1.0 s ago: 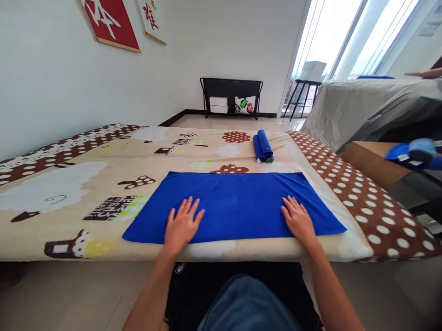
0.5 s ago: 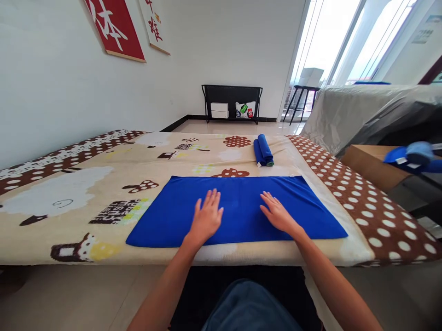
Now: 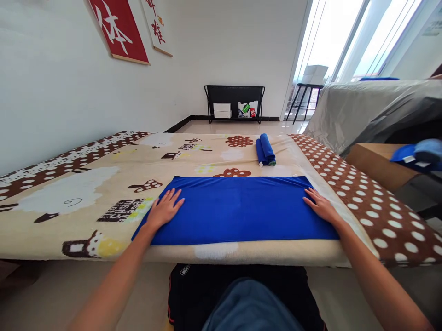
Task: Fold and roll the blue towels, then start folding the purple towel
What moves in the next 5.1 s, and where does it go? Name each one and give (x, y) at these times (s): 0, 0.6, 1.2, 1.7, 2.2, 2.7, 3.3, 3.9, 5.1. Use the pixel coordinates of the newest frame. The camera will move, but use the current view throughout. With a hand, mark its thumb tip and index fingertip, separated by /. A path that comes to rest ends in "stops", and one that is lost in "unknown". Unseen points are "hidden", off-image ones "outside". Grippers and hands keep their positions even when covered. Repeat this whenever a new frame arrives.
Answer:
left hand: (185, 202)/(184, 192) (237, 190)/(237, 182) (210, 183)/(208, 176) (227, 185)/(225, 177) (180, 185)/(178, 180) (190, 182)/(189, 176) (240, 188)/(239, 179) (221, 186)/(219, 177) (183, 185)/(176, 180)
right hand: (302, 199)/(302, 191) (248, 191)/(245, 183) (277, 183)/(277, 178) (258, 184)/(259, 178) (298, 184)/(300, 178) (293, 179)/(296, 173) (249, 186)/(247, 179) (266, 185)/(264, 178) (298, 183)/(303, 178)

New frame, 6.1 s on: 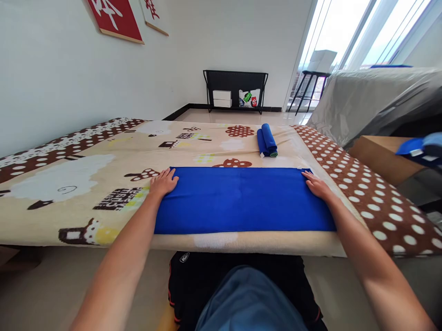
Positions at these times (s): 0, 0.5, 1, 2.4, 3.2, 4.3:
left hand: (177, 176)/(175, 170) (240, 185)/(243, 175) (155, 199)/(159, 187) (167, 215)/(172, 198) (187, 223)/(192, 210) (166, 209)/(168, 197)
right hand: (307, 180)/(302, 173) (245, 189)/(242, 178) (318, 194)/(313, 185) (307, 214)/(299, 201) (307, 221)/(301, 210) (316, 209)/(312, 198)

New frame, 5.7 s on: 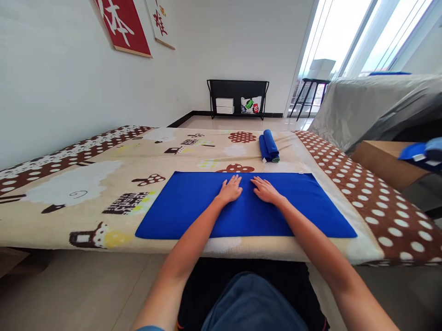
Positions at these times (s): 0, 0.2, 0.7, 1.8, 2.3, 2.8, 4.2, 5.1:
blue towel: (244, 202) (244, 202) (244, 202) (244, 202) (241, 200) (248, 195) (258, 127) (240, 153)
left hand: (237, 188)/(238, 178) (228, 181)/(226, 174) (188, 178)/(184, 173) (241, 175)/(244, 172) (245, 173)/(245, 172) (243, 157)/(242, 157) (175, 70)/(175, 69) (186, 98)/(180, 101)
right hand: (258, 188)/(254, 179) (267, 182)/(265, 176) (307, 181)/(308, 176) (252, 243)/(247, 237) (251, 238)/(245, 235) (259, 233)/(251, 227) unknown

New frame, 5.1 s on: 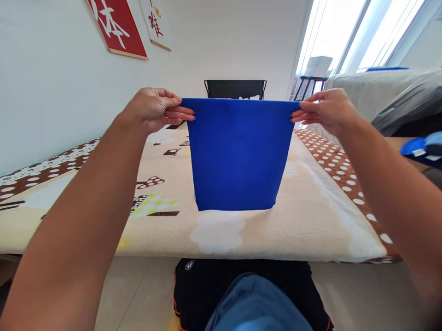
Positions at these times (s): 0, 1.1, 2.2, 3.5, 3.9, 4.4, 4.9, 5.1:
blue towel: (239, 154) (241, 198) stops
left hand: (183, 100)/(177, 102) (196, 235)/(193, 241) (230, 220)/(237, 205) (221, 188)/(214, 180) (235, 185)/(234, 176) (220, 172)/(216, 167) (229, 173)/(226, 167) (222, 173)/(219, 168)
right hand: (298, 104)/(301, 107) (291, 229)/(292, 232) (265, 213)/(258, 203) (259, 188)/(264, 181) (242, 181)/(240, 174) (256, 170)/(260, 165) (243, 172)/(244, 167) (254, 171)/(258, 166)

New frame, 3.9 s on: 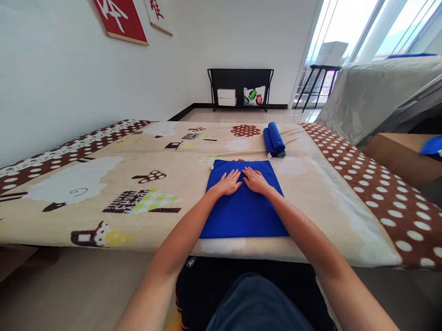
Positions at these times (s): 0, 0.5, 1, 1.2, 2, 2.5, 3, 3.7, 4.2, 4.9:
left hand: (239, 181)/(238, 172) (223, 168)/(218, 162) (233, 168)/(230, 163) (226, 168)/(222, 163) (221, 168)/(217, 165) (216, 166)/(215, 163) (216, 164)/(215, 163) (230, 167)/(227, 161) (237, 171)/(237, 163) (238, 229)/(247, 215)
right hand: (246, 177)/(244, 170) (261, 166)/(265, 161) (247, 168)/(249, 163) (259, 167)/(263, 162) (259, 170)/(263, 165) (254, 167)/(254, 162) (254, 167)/(254, 162) (248, 167)/(248, 162) (251, 171)/(249, 165) (261, 231)/(249, 219)

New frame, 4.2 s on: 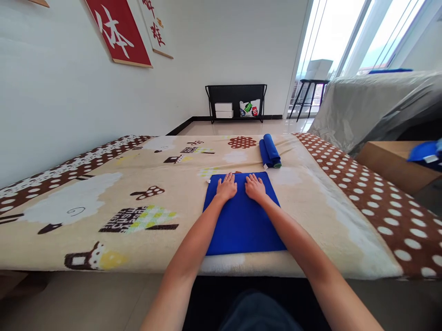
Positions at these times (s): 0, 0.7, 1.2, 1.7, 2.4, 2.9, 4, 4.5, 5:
left hand: (234, 184)/(234, 176) (236, 245)/(245, 229) (196, 263)/(208, 253) (193, 258)/(202, 253) (195, 252)/(199, 249) (196, 245)/(201, 243) (218, 253)/(228, 241) (225, 257)/(235, 242) (209, 257)/(216, 242)
right hand: (248, 184)/(247, 177) (260, 246)/(247, 234) (295, 256)/(286, 244) (296, 249)/(288, 245) (296, 241)/(294, 243) (292, 235)/(289, 232) (280, 237)/(276, 237) (255, 260)/(243, 247) (272, 261)/(263, 242)

